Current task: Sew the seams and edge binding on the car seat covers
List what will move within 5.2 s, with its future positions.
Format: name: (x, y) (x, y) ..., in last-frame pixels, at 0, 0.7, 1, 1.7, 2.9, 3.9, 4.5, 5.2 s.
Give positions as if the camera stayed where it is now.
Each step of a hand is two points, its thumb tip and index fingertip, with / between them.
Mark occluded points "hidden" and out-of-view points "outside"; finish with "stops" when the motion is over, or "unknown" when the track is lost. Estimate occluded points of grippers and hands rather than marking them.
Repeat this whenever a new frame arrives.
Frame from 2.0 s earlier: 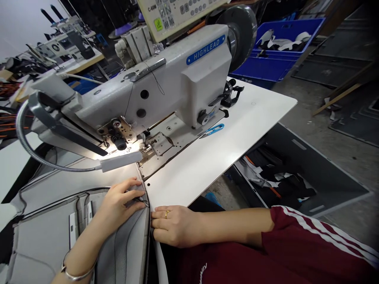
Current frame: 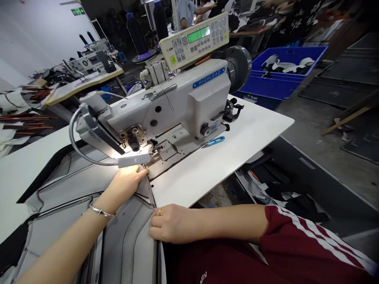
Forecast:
grey padded car seat cover: (83, 217) (84, 220) (89, 223) (88, 220) (91, 196) (90, 198) (89, 198) (92, 196)
long white plastic edge strip: (162, 256) (161, 258) (167, 256) (167, 254) (160, 216) (160, 232) (163, 227) (164, 226)
left hand: (132, 176)/(142, 176) (138, 174)/(143, 170) (141, 174)/(145, 171) (141, 172)/(144, 173) (144, 180)/(141, 177) (144, 173)/(139, 173) (144, 178)/(146, 171) (146, 194)/(150, 183)
right hand: (157, 226)/(162, 233) (159, 220)/(162, 226) (163, 216)/(166, 223) (162, 216)/(165, 219) (153, 197)/(157, 200) (159, 222)/(168, 218) (160, 203)/(165, 205) (159, 201)/(163, 204)

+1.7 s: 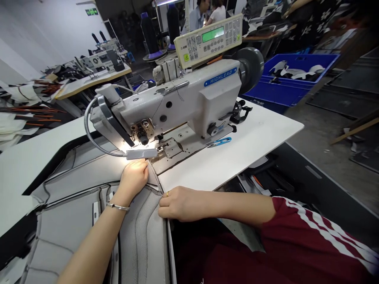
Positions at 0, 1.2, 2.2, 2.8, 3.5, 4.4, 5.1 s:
grey padded car seat cover: (94, 209) (97, 187) (96, 188) (95, 188) (98, 186) (98, 180) (98, 171)
long white plastic edge strip: (171, 248) (163, 211) (164, 227) (166, 223) (167, 222) (165, 217) (161, 211)
left hand: (146, 167)/(149, 169) (148, 175)/(145, 172) (149, 168)/(144, 168) (149, 174)/(151, 167) (150, 188)/(154, 179) (152, 192)/(155, 178) (146, 172)/(151, 168)
right hand: (166, 212)/(169, 215) (157, 193)/(161, 195) (162, 218)/(171, 214) (163, 199)/(169, 202) (162, 197)/(167, 200) (157, 193)/(163, 195) (157, 190)/(159, 191)

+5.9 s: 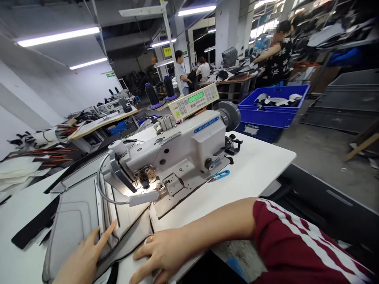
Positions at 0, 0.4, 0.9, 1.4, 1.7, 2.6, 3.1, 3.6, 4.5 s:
grey padded car seat cover: (92, 209) (83, 203) (85, 227) (82, 231) (79, 237) (78, 257) (66, 269) outside (74, 267)
long white plastic edge strip: (155, 225) (155, 225) (170, 278) (164, 276) (164, 274) outside outside outside outside

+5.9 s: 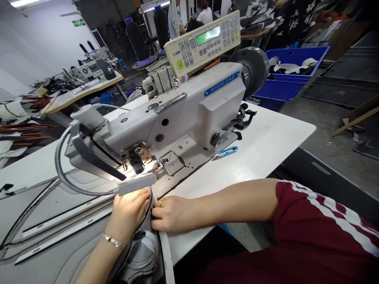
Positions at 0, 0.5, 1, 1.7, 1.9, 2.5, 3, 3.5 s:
grey padded car seat cover: (65, 237) (65, 239) (50, 241) (61, 219) (58, 228) (40, 256) (60, 245) (72, 221)
long white plastic edge strip: (165, 248) (166, 249) (164, 239) (161, 246) (155, 209) (172, 271) (168, 261) (165, 243)
left hand: (146, 197)/(149, 192) (147, 195)/(151, 192) (141, 193)/(147, 191) (123, 216)/(137, 210) (127, 227)/(141, 205) (139, 209)/(144, 204) (146, 199)/(147, 202) (143, 192)/(146, 191)
right hand: (156, 218)/(159, 220) (157, 217)/(162, 220) (158, 216)/(156, 216) (123, 256)/(119, 230) (141, 268)/(141, 254) (162, 228)/(167, 231) (161, 219)/(167, 223) (161, 210)/(164, 215)

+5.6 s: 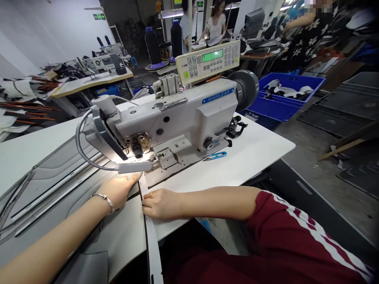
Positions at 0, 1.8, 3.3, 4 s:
grey padded car seat cover: (62, 201) (61, 263) (79, 238) (81, 233)
long white plastic edge strip: hidden (168, 271) (181, 272) (167, 274)
left hand: (119, 191)/(138, 175) (136, 196)/(140, 184) (139, 189)/(143, 183) (142, 185)/(144, 183)

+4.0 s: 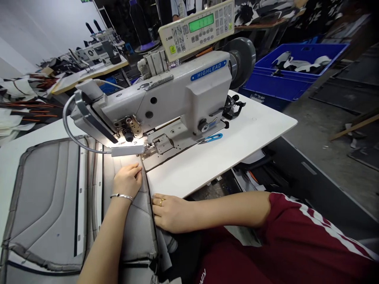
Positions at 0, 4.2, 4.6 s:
grey padded car seat cover: (86, 209) (86, 228) (86, 228)

